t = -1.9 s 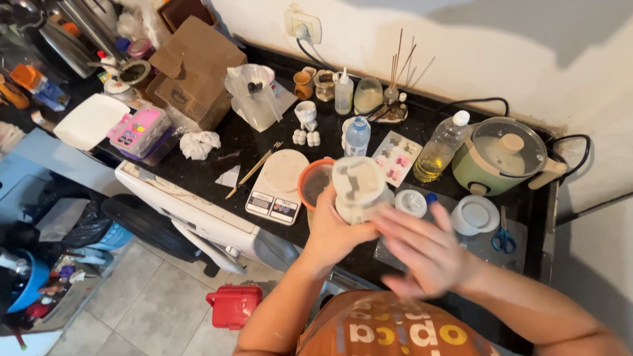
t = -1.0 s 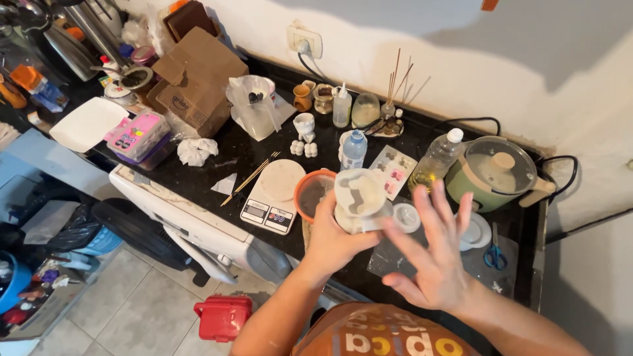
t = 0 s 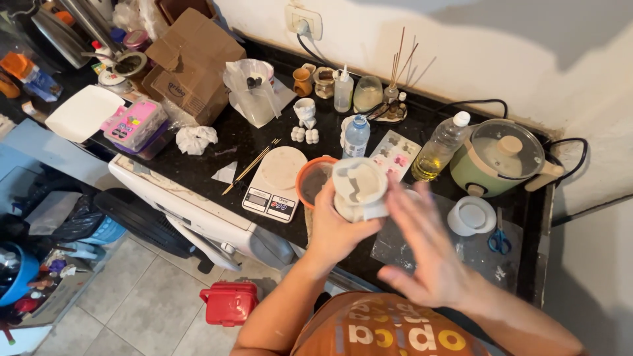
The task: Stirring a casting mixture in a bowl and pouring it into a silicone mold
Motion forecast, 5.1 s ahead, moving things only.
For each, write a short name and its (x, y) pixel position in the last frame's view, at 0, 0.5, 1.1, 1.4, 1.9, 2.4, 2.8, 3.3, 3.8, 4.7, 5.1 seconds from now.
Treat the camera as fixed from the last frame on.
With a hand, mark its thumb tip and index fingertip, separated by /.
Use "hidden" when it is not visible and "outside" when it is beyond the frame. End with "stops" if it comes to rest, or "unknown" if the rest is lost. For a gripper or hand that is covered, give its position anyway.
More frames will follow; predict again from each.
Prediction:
white silicone figurine mold: (360, 188) (355, 188) (357, 184) (352, 181) (350, 181) (354, 186) (360, 202) (365, 210) (373, 187) (365, 184) (367, 181)
left hand: (383, 218)/(365, 173) (379, 214)/(357, 175) (377, 213)/(360, 170) (375, 209)/(356, 172) (373, 210)/(354, 172) (377, 213)/(359, 171) (377, 245)/(390, 196) (384, 257)/(392, 199) (405, 220)/(367, 159) (396, 219)/(374, 162) (394, 218)/(370, 160)
right hand: (389, 268)/(404, 197) (387, 262)/(421, 180) (368, 271)/(401, 188) (380, 258)/(415, 176) (368, 256)/(396, 173) (384, 260)/(427, 176) (475, 251)/(487, 239) (390, 309)/(425, 230) (369, 227)/(392, 180) (421, 285)/(436, 203) (388, 274)/(425, 204)

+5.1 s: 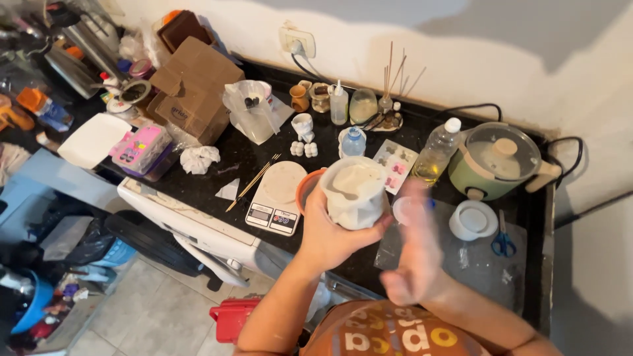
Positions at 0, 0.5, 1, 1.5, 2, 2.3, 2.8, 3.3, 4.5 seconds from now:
white silicone figurine mold: (354, 192) (346, 189) (322, 172) (315, 170) (331, 167) (315, 163) (312, 163) (314, 171) (368, 238)
left hand: (382, 226)/(356, 173) (375, 216)/(349, 166) (348, 199)/(332, 152) (336, 198)/(325, 151) (326, 204)/(323, 144) (325, 198)/(320, 146) (315, 192)/(314, 150) (315, 200)/(308, 158) (373, 247)/(359, 222)
right hand: (377, 280)/(405, 211) (361, 265)/(406, 199) (332, 243)/(367, 186) (316, 232)/(349, 167) (335, 210)/(369, 177) (332, 221)/(366, 175) (320, 240)/(363, 177) (329, 244)/(377, 190) (362, 253)/(372, 222)

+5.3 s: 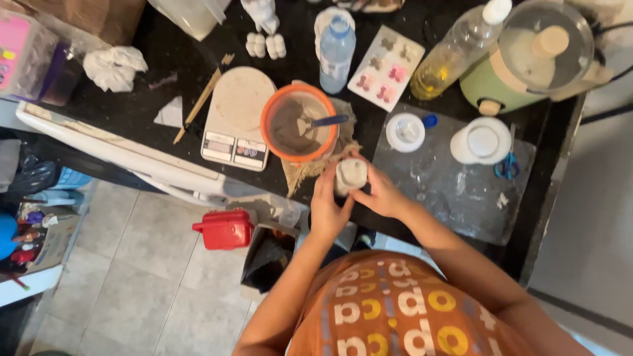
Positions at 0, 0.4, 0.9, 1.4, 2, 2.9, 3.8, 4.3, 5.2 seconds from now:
white silicone figurine mold: (350, 176) (344, 177) (344, 174) (342, 181) (340, 184) (338, 178) stops
left hand: (353, 189)/(337, 161) (349, 197)/(339, 160) (352, 193)/(336, 158) (351, 191)/(338, 164) (349, 192)/(335, 166) (351, 191)/(335, 165) (348, 189)/(333, 163) (347, 204)/(315, 170) (332, 211)/(312, 172)
right hand: (348, 189)/(352, 151) (343, 201)/(351, 161) (340, 196)/(351, 156) (338, 200)/(345, 162) (336, 199)/(341, 166) (337, 196)/(343, 163) (334, 193)/(340, 162) (342, 208)/(352, 160) (348, 210)/(356, 165)

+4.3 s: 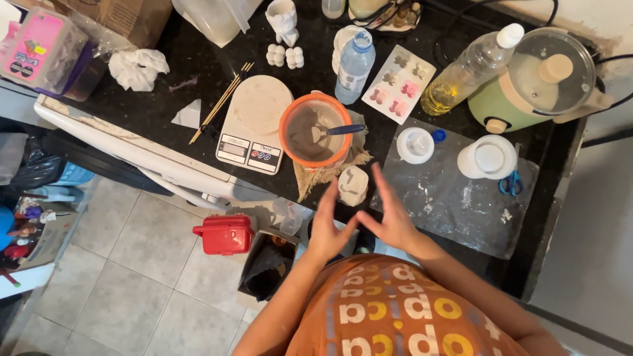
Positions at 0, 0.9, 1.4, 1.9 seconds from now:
left hand: (359, 214)/(331, 178) (344, 220)/(328, 180) (337, 220)/(334, 179) (337, 231)/(331, 196)
right hand: (354, 217)/(367, 171) (359, 220)/(370, 176) (357, 214)/(372, 182) (375, 193)/(362, 164)

